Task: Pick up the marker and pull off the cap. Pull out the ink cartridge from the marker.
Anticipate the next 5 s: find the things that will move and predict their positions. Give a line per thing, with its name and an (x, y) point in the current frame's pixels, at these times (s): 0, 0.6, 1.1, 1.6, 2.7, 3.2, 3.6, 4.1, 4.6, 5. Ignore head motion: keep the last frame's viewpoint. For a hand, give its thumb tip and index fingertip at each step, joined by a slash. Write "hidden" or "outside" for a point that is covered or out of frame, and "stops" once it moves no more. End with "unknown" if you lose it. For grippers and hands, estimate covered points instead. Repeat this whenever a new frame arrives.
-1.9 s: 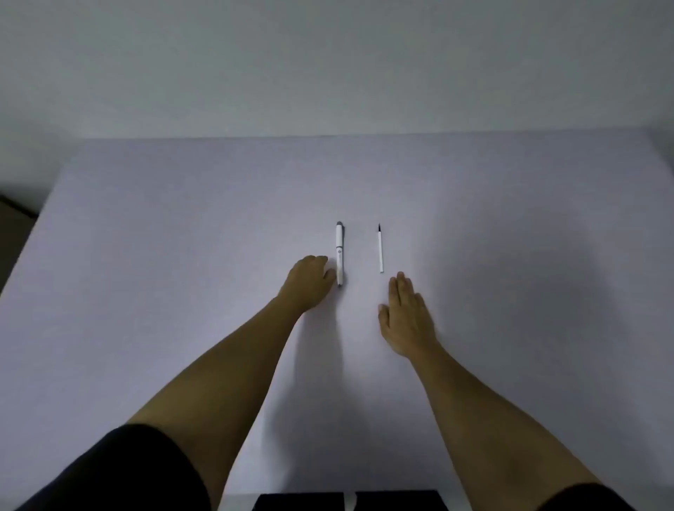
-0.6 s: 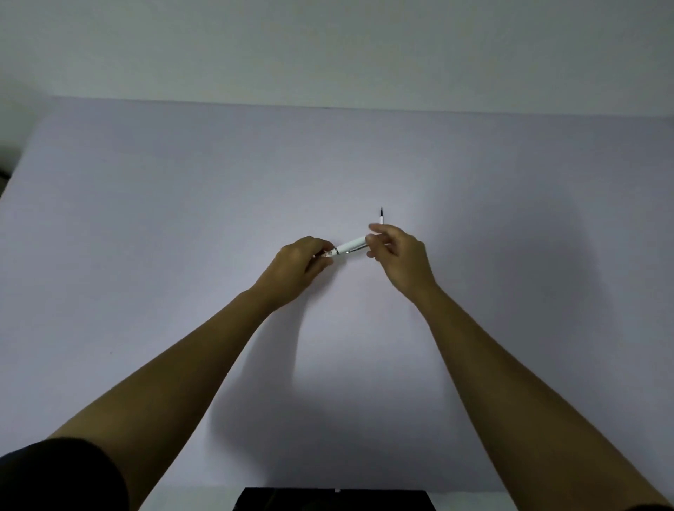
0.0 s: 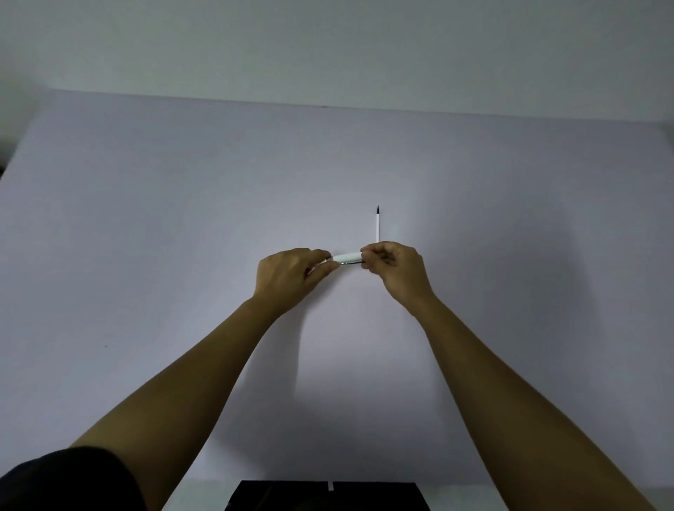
white marker barrel: (321, 262) (305, 266) (314, 259) (329, 271) (333, 273) (330, 270) (331, 267) (332, 264) (330, 262) (322, 253)
white marker cap: (350, 258) (365, 289) stops
gray conical marker tip section: hidden (325, 248) (344, 247) (362, 265) (360, 272) (365, 266) (365, 263) (362, 260) (360, 258) (371, 232)
left hand: (333, 259)/(325, 261) (304, 269)/(309, 261) (311, 261)/(314, 257) (326, 276)/(322, 271) (328, 279)/(325, 272) (326, 276)/(323, 271) (326, 273)/(325, 267) (327, 269)/(326, 264) (327, 268)/(326, 264) (317, 258)/(316, 257)
right hand: (366, 253)/(362, 252) (378, 283)/(381, 280) (379, 242)/(372, 239) (351, 273)/(353, 266) (359, 265)/(363, 279) (355, 270)/(358, 261) (357, 260)/(360, 256) (362, 237)/(364, 255) (359, 246)/(361, 261) (371, 237)/(365, 224)

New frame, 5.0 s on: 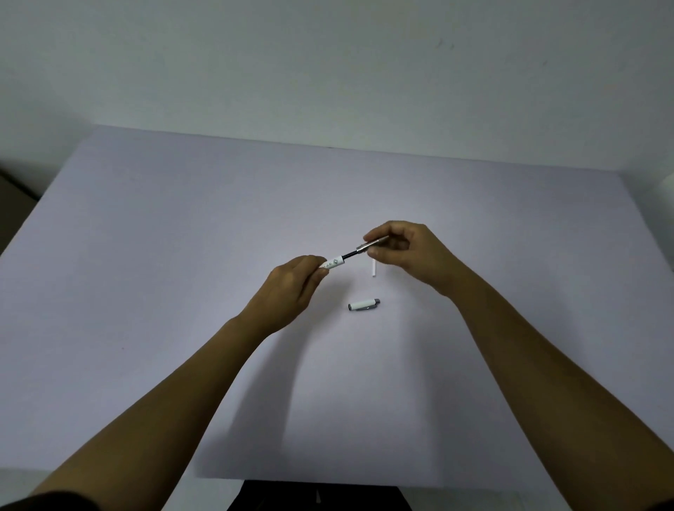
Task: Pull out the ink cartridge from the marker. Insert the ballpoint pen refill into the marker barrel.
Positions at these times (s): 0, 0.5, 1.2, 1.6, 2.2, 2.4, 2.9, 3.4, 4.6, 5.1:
white marker barrel: (329, 264) (322, 267) (319, 266) (330, 262) (336, 258) (332, 255) (333, 238) (334, 232) (336, 245) (332, 241)
gray conical marker tip section: (371, 244) (393, 268) (365, 315) stops
clear ink cartridge with black ink: (350, 254) (346, 255) (342, 254) (355, 250) (392, 231) (399, 242) (389, 245) hidden hidden hidden
white ballpoint pen refill: (374, 264) (374, 264) (374, 264) (374, 264) (374, 264) (374, 264) (374, 264) (373, 252) (368, 212) (368, 215)
left hand: (325, 266)/(323, 268) (318, 269)/(319, 274) (316, 267)/(316, 273) (326, 264)/(325, 269) (331, 259)/(331, 263) (328, 256)/(327, 261) (330, 239)/(329, 244) (330, 232)/(329, 238) (329, 246)/(330, 257) (328, 245)/(327, 249)
right hand: (370, 250)/(366, 239) (395, 265)/(397, 262) (374, 308)/(384, 311) (393, 289)/(394, 292) (407, 225)/(402, 227) (406, 232)/(400, 234) (386, 239)/(392, 242) (372, 243)/(379, 240) (374, 203)/(374, 202) (381, 200)/(372, 210)

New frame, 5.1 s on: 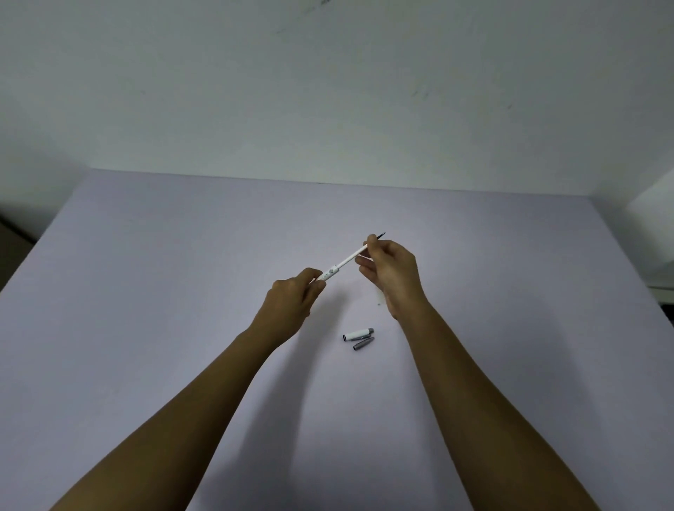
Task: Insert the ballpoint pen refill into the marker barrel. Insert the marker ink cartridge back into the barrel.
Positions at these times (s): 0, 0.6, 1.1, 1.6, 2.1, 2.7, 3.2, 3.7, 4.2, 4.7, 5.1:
white marker barrel: (325, 276) (324, 270) (322, 281) (323, 284) (326, 293) (325, 294) (325, 292) (329, 291) (321, 283) stops
gray conical marker tip section: (363, 343) (363, 343) (363, 343) (370, 311) (378, 274) (365, 280) (356, 286) (353, 286) (349, 275) stops
white ballpoint pen refill: (358, 252) (342, 258) (338, 268) (340, 273) (343, 284) (344, 286) hidden hidden hidden hidden hidden
left hand: (322, 280)/(321, 284) (315, 277)/(314, 286) (310, 288)/(310, 297) (312, 291)/(312, 298) (315, 298)/(315, 303) (314, 298)/(315, 303) (313, 293)/(314, 297) (319, 291)/(317, 299) (312, 284)/(304, 298) stops
right hand: (370, 236)/(362, 246) (370, 263)/(365, 279) (360, 338)/(376, 344) (375, 343)/(383, 337) (387, 269)/(392, 267) (371, 274)/(377, 268) (361, 288)/(360, 282) (356, 276)/(360, 284) (353, 278)/(352, 273) (349, 275)/(350, 274) (348, 277)/(350, 278)

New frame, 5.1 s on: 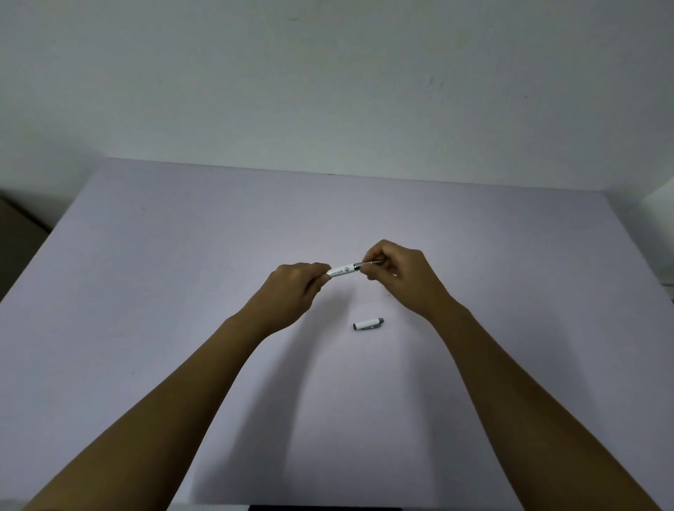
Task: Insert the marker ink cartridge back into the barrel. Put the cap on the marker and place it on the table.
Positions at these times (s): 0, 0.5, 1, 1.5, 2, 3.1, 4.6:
white marker barrel: (337, 272) (338, 273) (341, 271) (339, 270) (339, 262) (317, 278) (321, 286)
white marker cap: (369, 323) (369, 323) (369, 323) (369, 323) (369, 323) (366, 323) (349, 272)
gray conical marker tip section: (365, 264) (367, 264) (370, 263) (361, 265) (366, 256) (344, 270) hidden
left hand: (326, 273)/(320, 285) (329, 275)/(321, 286) (331, 272)/(322, 286) (328, 272)/(320, 284) (328, 263)/(322, 275) (308, 276)/(299, 291) (315, 292)/(311, 296)
right hand: (364, 264)/(365, 265) (361, 270)/(365, 268) (368, 262)/(368, 268) (365, 258)/(362, 268) (365, 256)/(363, 262) (375, 321)/(371, 307) (356, 269)/(349, 259)

